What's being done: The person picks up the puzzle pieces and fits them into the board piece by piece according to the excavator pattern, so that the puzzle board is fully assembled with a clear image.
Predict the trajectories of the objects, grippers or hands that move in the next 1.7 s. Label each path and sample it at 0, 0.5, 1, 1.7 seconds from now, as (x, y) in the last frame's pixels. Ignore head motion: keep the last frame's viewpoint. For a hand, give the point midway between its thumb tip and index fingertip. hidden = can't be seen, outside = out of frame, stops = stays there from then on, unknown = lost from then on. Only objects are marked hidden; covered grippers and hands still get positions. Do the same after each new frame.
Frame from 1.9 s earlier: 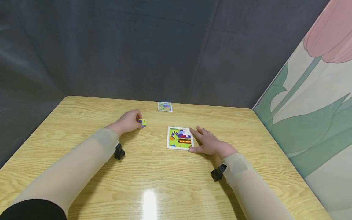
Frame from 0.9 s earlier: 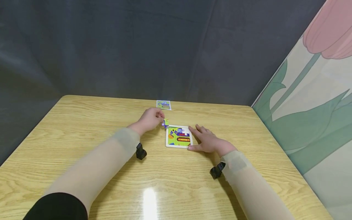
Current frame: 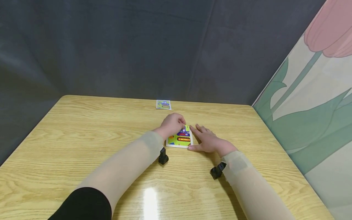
left hand: (189, 125) (189, 127) (190, 130) (191, 132)

